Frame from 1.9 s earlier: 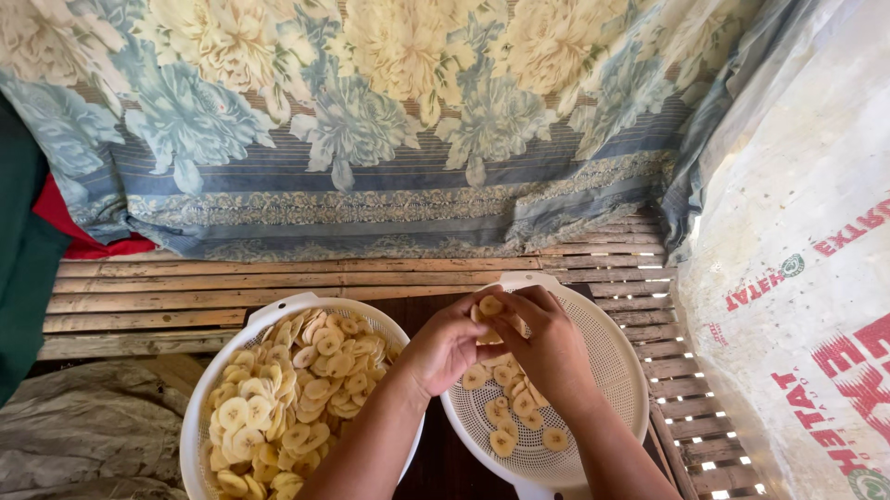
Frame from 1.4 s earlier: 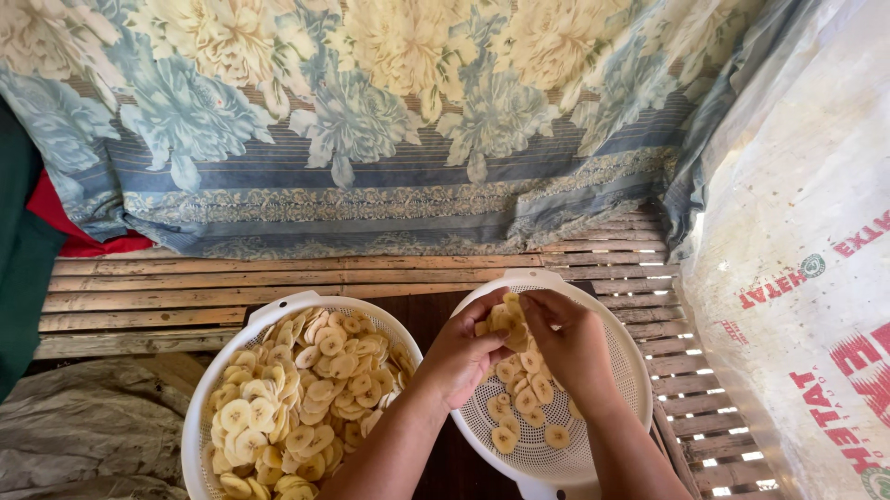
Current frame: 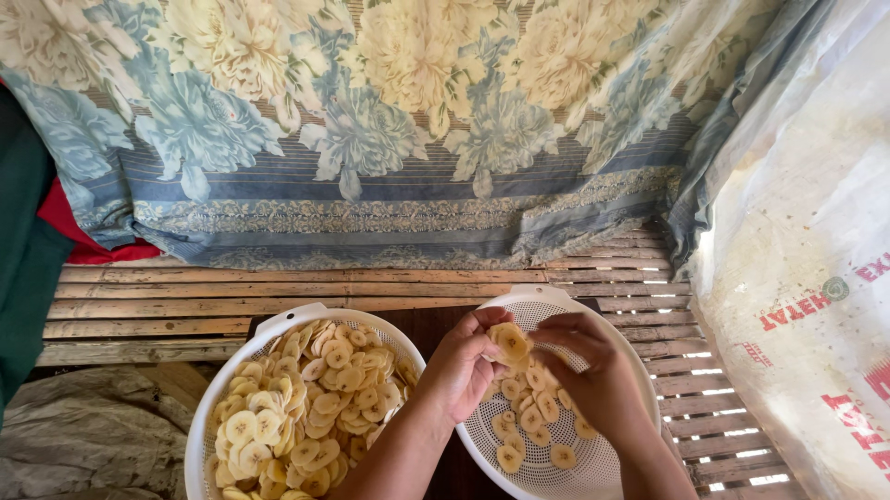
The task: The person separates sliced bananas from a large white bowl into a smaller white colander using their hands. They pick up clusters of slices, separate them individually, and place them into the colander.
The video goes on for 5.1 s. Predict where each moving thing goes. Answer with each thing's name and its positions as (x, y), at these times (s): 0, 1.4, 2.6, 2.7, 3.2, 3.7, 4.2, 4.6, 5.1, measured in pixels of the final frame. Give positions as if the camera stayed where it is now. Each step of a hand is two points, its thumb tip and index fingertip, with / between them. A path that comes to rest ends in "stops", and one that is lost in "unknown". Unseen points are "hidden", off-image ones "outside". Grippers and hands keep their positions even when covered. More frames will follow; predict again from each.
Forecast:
cluster of banana slices: (509, 342) (511, 342) (496, 338) (496, 332) (499, 335) (495, 323) (505, 324) (499, 325) (497, 327)
left hand: (497, 342)/(507, 315) (504, 332)/(507, 303) (478, 317)/(495, 308) (483, 334)/(494, 304) (496, 339)/(498, 301) (484, 329)/(490, 296) (492, 325)/(495, 298) stops
right hand: (538, 354)/(532, 335) (538, 330)/(531, 310) (535, 342)/(533, 326) (514, 358)/(512, 336) (525, 337)/(516, 319) (514, 363)/(504, 339) (543, 332)/(540, 305) (524, 351)/(516, 324) (517, 344)/(511, 317)

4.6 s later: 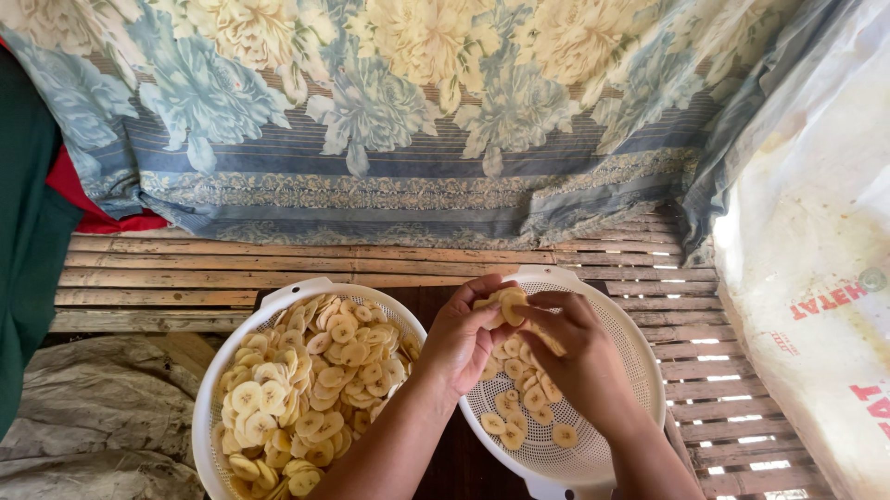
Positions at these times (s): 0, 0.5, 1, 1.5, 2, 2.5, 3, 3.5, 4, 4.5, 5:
cluster of banana slices: (508, 306) (506, 308) (507, 309) (516, 316) (504, 327) (513, 308) (515, 315) (520, 312) (513, 313) (509, 316) (514, 321)
left hand: (499, 302)/(502, 280) (498, 303)/(504, 282) (500, 304)/(504, 281) (511, 323)/(513, 282) (481, 284)/(515, 282) (493, 303)/(501, 270) (515, 320)/(514, 280) (518, 317)/(517, 284) (501, 310)/(504, 280) (507, 316)/(505, 283) (504, 307)/(512, 283)
right hand: (533, 333)/(526, 305) (526, 326)/(521, 298) (567, 302)/(565, 287) (546, 314)/(536, 294) (510, 335)/(507, 310) (565, 308)/(561, 297) (538, 324)/(530, 302) (561, 304)/(556, 284) (555, 317)/(552, 299) (564, 313)/(559, 295) (511, 335)/(513, 307)

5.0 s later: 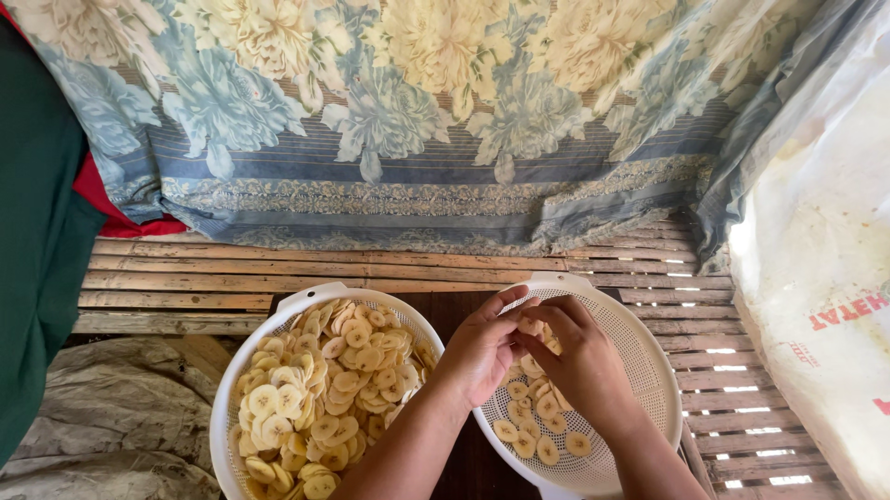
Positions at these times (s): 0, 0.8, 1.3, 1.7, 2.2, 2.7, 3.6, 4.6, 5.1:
cluster of banana slices: (528, 328) (519, 309) (514, 297) (528, 299) (515, 297) hidden hidden hidden hidden
cluster of banana slices: hidden hidden hidden hidden hidden hidden (287, 350) (401, 295) (500, 311)
left hand: (518, 313)/(526, 290) (527, 318)/(528, 283) (489, 294)/(501, 267) (507, 315)/(507, 267) (497, 298)/(498, 275) (525, 309)/(521, 285) (325, 360)/(295, 341) (406, 288)/(405, 259) (505, 296)/(517, 278)
right hand: (525, 342)/(528, 313) (531, 317)/(539, 295) (571, 310)/(566, 296) (519, 307)/(535, 289) (545, 304)/(540, 287) (543, 317)/(541, 296) (566, 324)/(563, 315) (518, 338)/(511, 320) (525, 332)/(523, 308)

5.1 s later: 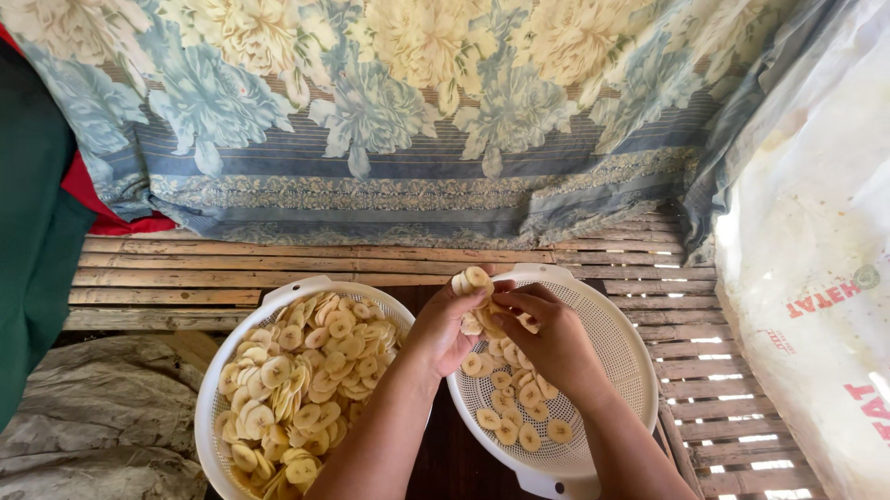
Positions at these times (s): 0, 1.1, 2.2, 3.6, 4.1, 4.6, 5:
cluster of banana slices: (477, 299) (507, 327) (512, 339) (511, 342) (503, 334) stops
left hand: (481, 284)/(494, 267) (511, 305)/(527, 314) (521, 317)/(534, 327) (520, 334)/(530, 324) (516, 316)/(526, 317) (501, 296)/(519, 304) (505, 297)/(518, 311)
right hand: (500, 318)/(498, 295) (527, 302)/(525, 291) (539, 311)/(533, 303) (521, 310)/(515, 291) (538, 308)/(534, 296) (558, 301)/(550, 296) (523, 309)/(520, 293)

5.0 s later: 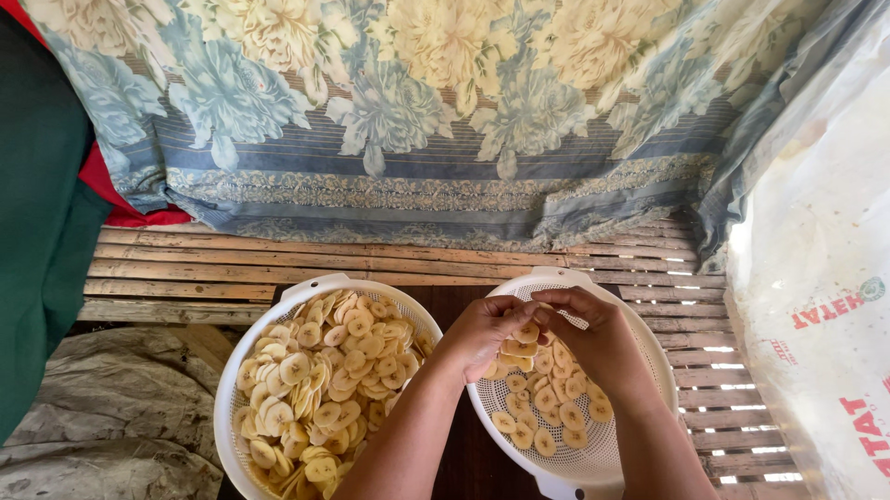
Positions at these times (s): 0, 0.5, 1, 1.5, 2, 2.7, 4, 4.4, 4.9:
cluster of banana slices: (520, 340) (521, 327) (526, 326) (526, 323) (512, 316) (520, 323) (499, 298) (501, 297) (513, 308)
left hand: (528, 302)/(540, 316) (515, 320)/(527, 281) (523, 319)/(528, 281) (518, 306)/(530, 280) (507, 313)/(517, 270) (515, 334)/(521, 270) (497, 312)/(495, 246) (502, 315)/(501, 246) (510, 313)/(516, 260)
right hand: (547, 315)/(543, 298) (549, 329)/(544, 308) (573, 300)/(567, 289) (558, 304)/(554, 294) (546, 338)/(532, 321) (565, 306)/(555, 289) (564, 305)/(557, 293) (556, 310)/(548, 295) (525, 322)/(526, 290)

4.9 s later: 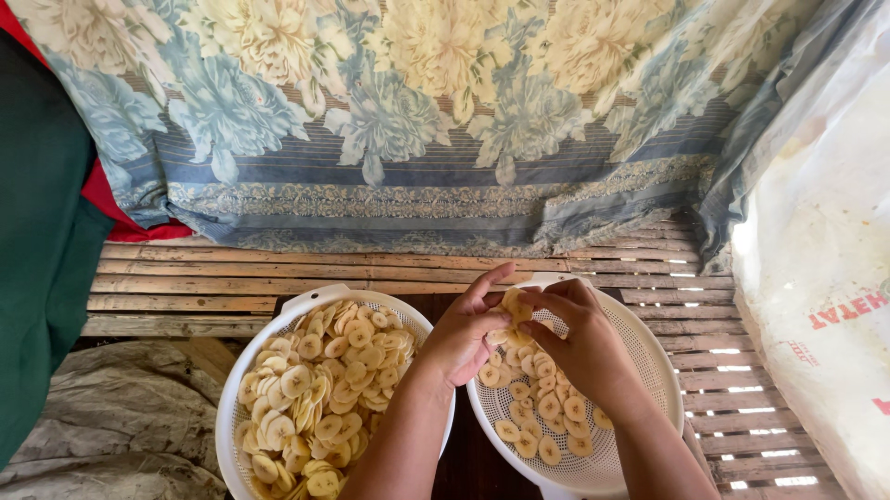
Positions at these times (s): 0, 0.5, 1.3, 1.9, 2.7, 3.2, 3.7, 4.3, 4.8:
cluster of banana slices: (512, 314) (510, 320) (511, 320) (507, 330) (507, 313) (514, 336) (510, 323) (506, 337) (514, 345)
left hand: (509, 319)/(514, 265) (505, 303)/(512, 269) (505, 303)/(508, 267) (511, 303)/(511, 271) (500, 294)/(500, 261) (515, 305)/(525, 277) (496, 327)/(505, 266) (508, 327)/(505, 274) (515, 319)/(514, 278)
right hand: (524, 327)/(524, 295) (521, 329)/(525, 304) (536, 317)/(528, 299) (523, 320)/(524, 296) (534, 327)/(535, 318) (538, 313)/(535, 297) (539, 327)/(534, 304) (513, 336)/(504, 313) (527, 324)/(516, 303)

